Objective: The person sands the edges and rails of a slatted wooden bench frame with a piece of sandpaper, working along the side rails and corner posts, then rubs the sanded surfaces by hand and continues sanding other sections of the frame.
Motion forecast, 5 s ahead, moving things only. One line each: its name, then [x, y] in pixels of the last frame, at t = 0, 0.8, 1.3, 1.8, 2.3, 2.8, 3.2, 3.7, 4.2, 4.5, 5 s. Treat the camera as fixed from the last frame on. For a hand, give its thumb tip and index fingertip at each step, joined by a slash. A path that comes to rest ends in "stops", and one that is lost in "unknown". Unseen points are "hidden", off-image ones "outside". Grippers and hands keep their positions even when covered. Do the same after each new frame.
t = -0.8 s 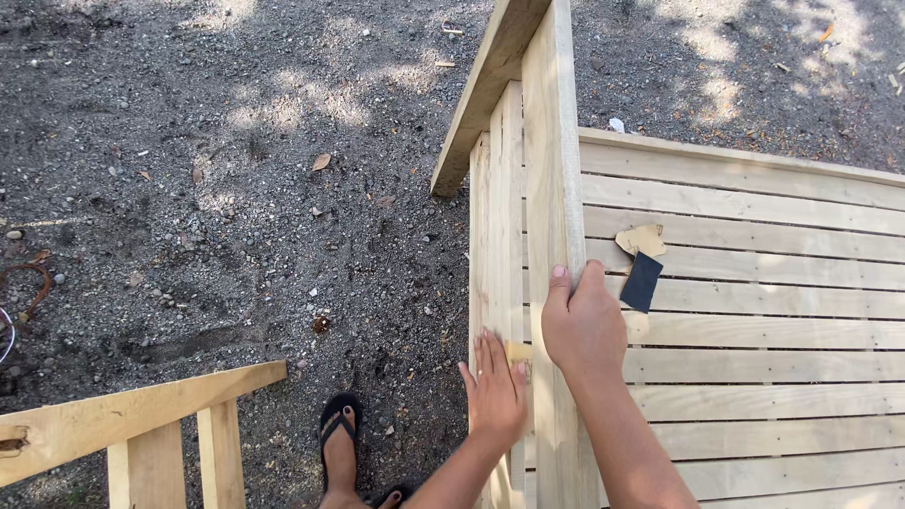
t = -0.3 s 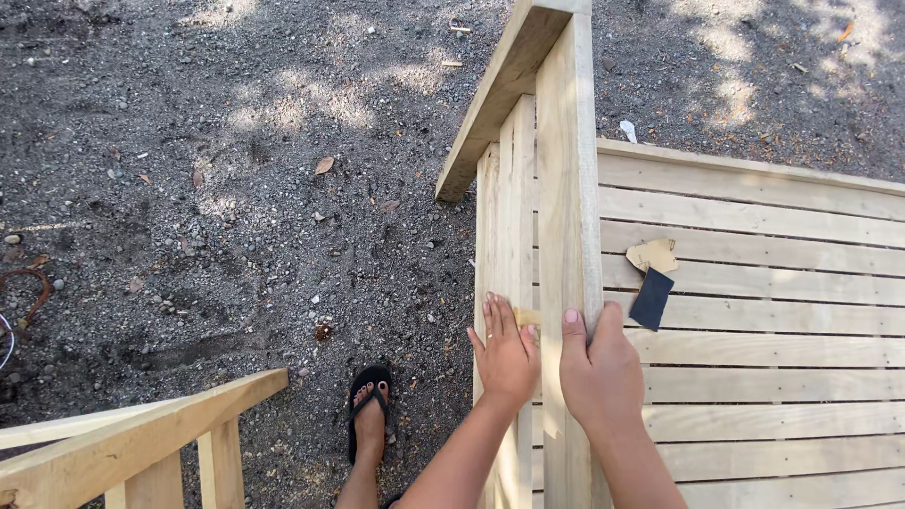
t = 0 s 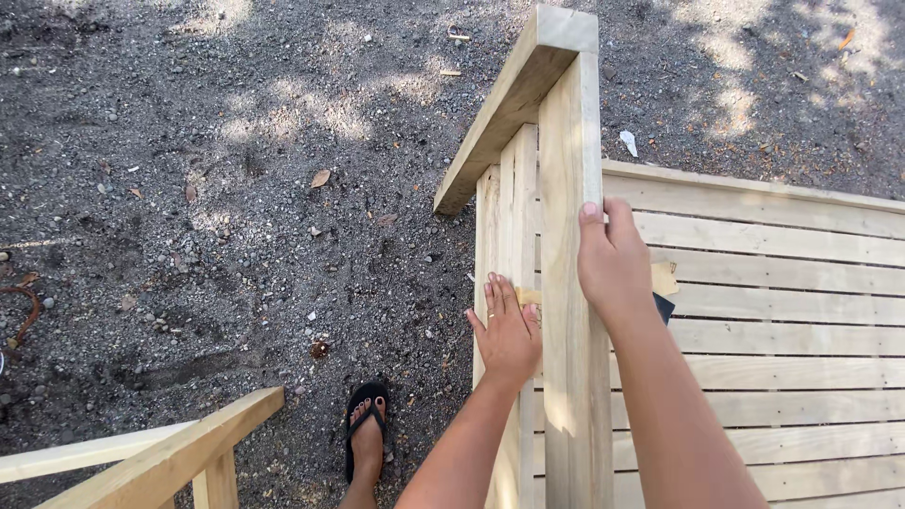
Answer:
folded yellow sandpaper sheet: [523, 298] [525, 273] [524, 243] [524, 263] [523, 281] [523, 269] [522, 304] [520, 275] [519, 237] [516, 184] [520, 192]
left hand: [532, 299]/[499, 266] [537, 271]/[506, 238] [535, 243]/[503, 212] [533, 270]/[501, 235] [530, 287]/[499, 251] [535, 281]/[502, 239] [530, 309]/[500, 267] [532, 276]/[499, 239] [530, 229]/[494, 213] [531, 164]/[487, 164] [533, 184]/[489, 182]
right hand: [591, 209]/[594, 213] [576, 140]/[590, 163] [569, 146]/[586, 159] [573, 143]/[588, 167] [571, 145]/[587, 166] [566, 149]/[587, 167] [563, 152]/[583, 168] [562, 151]/[583, 165] [567, 143]/[582, 143] [573, 145]/[578, 149] [572, 155]/[577, 170]

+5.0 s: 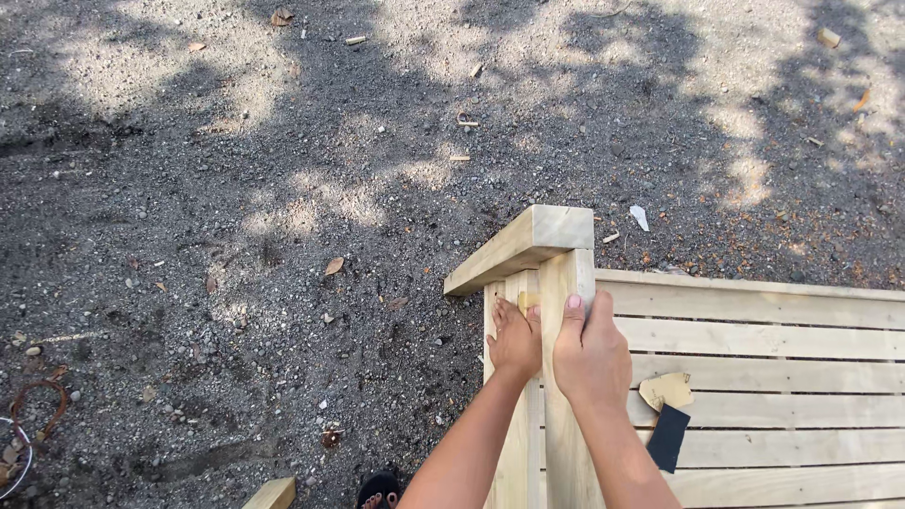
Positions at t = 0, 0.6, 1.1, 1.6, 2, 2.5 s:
folded yellow sandpaper sheet: [526, 304] [510, 359] [438, 371] [436, 392] [455, 445] [536, 455]
left hand: [538, 299]/[496, 289] [528, 330]/[500, 323] [465, 375]/[461, 357] [461, 385]/[472, 379] [462, 352]/[458, 347] [556, 315]/[554, 302]
right hand: [574, 299]/[581, 305] [555, 334]/[574, 323] [550, 360]/[551, 352] [386, 423]/[467, 393] [421, 458]/[476, 458] [520, 419]/[542, 440]

